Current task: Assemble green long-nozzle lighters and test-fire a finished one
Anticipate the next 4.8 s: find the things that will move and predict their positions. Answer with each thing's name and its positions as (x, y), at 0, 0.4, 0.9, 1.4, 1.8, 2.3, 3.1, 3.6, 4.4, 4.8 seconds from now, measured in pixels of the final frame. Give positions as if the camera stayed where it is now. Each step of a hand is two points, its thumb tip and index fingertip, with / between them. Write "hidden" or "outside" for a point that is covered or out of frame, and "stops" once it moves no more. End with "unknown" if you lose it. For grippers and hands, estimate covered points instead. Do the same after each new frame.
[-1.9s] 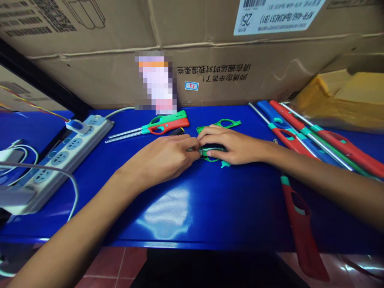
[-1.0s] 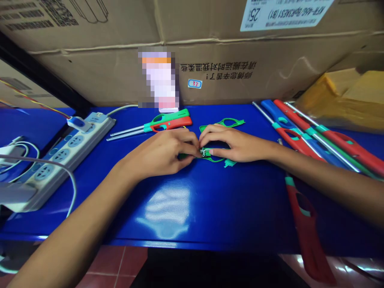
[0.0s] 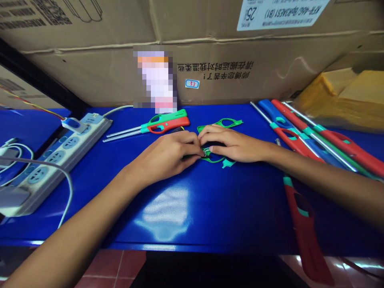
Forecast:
left hand: (200, 156)/(204, 160) (200, 156)/(203, 160) (197, 153)/(201, 156) (197, 154)/(200, 154) (197, 153)/(198, 149) (197, 154)/(197, 152) (194, 154)/(198, 153) stops
right hand: (207, 151)/(202, 154) (206, 152)/(202, 154) (206, 154)/(201, 155) (205, 155)/(201, 154) (206, 154)/(200, 146) (209, 151)/(209, 155) (213, 149)/(213, 153) stops

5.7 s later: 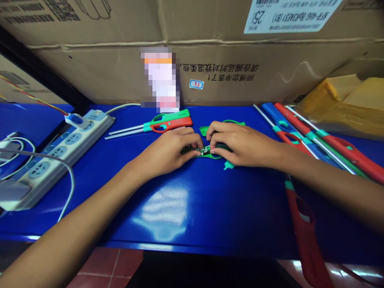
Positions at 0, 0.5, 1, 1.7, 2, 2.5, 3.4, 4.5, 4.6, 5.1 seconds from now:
right hand: (213, 149)/(214, 153) (213, 152)/(212, 154) (213, 150)/(209, 153) (211, 148)/(208, 151) (210, 150)/(209, 144) (211, 153)/(204, 151) (209, 151)/(209, 150) (207, 151)/(206, 148) stops

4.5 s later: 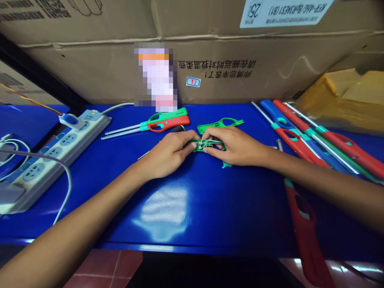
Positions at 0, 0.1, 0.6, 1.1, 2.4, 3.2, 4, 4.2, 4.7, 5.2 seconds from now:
right hand: (204, 149)/(204, 146) (204, 150)/(205, 147) (203, 149)/(206, 147) (204, 149)/(206, 148) (207, 146)/(206, 148) (208, 147)/(207, 142) (207, 143)/(203, 143) (205, 144)/(202, 142) (212, 136)/(206, 138) (211, 136)/(205, 139)

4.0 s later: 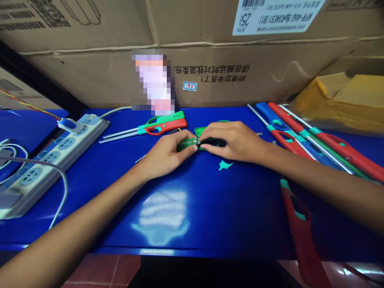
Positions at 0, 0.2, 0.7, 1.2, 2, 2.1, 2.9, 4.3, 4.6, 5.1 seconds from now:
right hand: (204, 146)/(200, 145) (202, 147)/(199, 145) (208, 139)/(203, 141) (207, 139)/(202, 141) (208, 141)/(200, 144) (208, 141)/(200, 144) (210, 142)/(200, 142) (208, 143)/(200, 144) stops

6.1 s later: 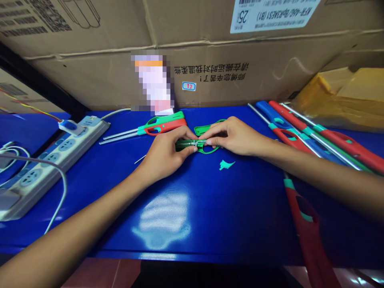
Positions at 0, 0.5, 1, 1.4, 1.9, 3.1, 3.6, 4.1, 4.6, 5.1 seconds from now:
small teal trigger piece: (226, 165) (226, 165) (226, 165) (226, 165) (226, 165) (221, 163) (209, 145) (202, 148) stops
right hand: (206, 144)/(196, 143) (205, 143)/(195, 145) (205, 142)/(196, 144) (204, 145)/(196, 145) (203, 145)/(197, 145) (227, 168)/(228, 164) (211, 149)/(209, 146) (213, 151)/(212, 152) (215, 150)/(214, 152) (210, 152)/(212, 154)

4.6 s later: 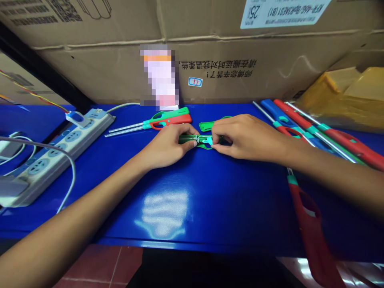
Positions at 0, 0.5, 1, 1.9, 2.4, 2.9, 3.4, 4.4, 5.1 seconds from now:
right hand: (220, 145)/(219, 147) (215, 147)/(217, 149) (214, 147)/(217, 150) (213, 143)/(217, 148) (212, 144)/(217, 148) (208, 147)/(215, 149) (206, 147)/(214, 148) (206, 146)/(205, 143) (213, 145)/(213, 148)

